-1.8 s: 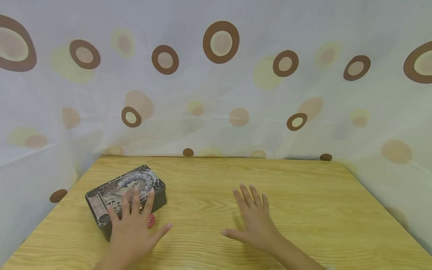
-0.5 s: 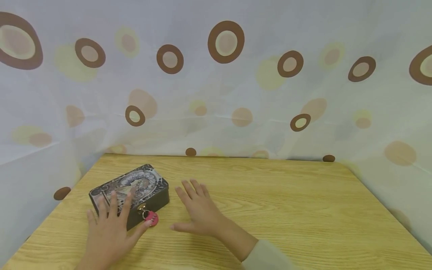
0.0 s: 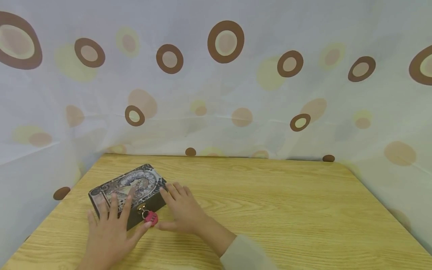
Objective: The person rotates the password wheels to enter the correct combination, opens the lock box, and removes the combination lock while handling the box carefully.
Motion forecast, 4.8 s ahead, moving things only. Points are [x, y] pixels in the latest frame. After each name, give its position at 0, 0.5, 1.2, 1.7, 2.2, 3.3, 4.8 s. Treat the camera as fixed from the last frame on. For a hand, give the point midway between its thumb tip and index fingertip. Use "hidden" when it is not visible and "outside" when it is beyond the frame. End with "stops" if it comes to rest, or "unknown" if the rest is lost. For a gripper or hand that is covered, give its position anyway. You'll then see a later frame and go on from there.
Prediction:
black illustrated tin box: [128, 196] [129, 195] [129, 194] [135, 193] [141, 193] [161, 191] [190, 190]
pink combination padlock: [151, 218] [151, 218] [151, 218] [153, 219] [156, 221] [164, 223] [187, 218]
left hand: [151, 204] [151, 206] [151, 208] [154, 208] [155, 209] [169, 206] [194, 204]
right hand: [166, 203] [159, 204] [161, 202] [164, 202] [169, 202] [187, 202] [212, 204]

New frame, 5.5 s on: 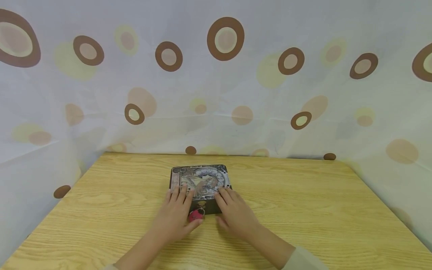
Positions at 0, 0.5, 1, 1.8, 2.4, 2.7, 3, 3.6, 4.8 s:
black illustrated tin box: [200, 189] [208, 189] [215, 190] [224, 189] [228, 190] stops
pink combination padlock: [196, 215] [202, 215] [209, 215] [218, 215] [222, 217] stops
left hand: [204, 201] [210, 201] [217, 201] [226, 202] [230, 203] [229, 204] [230, 208] [228, 216] [228, 219]
right hand: [221, 202] [227, 203] [234, 203] [242, 203] [246, 204] [246, 204] [246, 204] [246, 212] [235, 218]

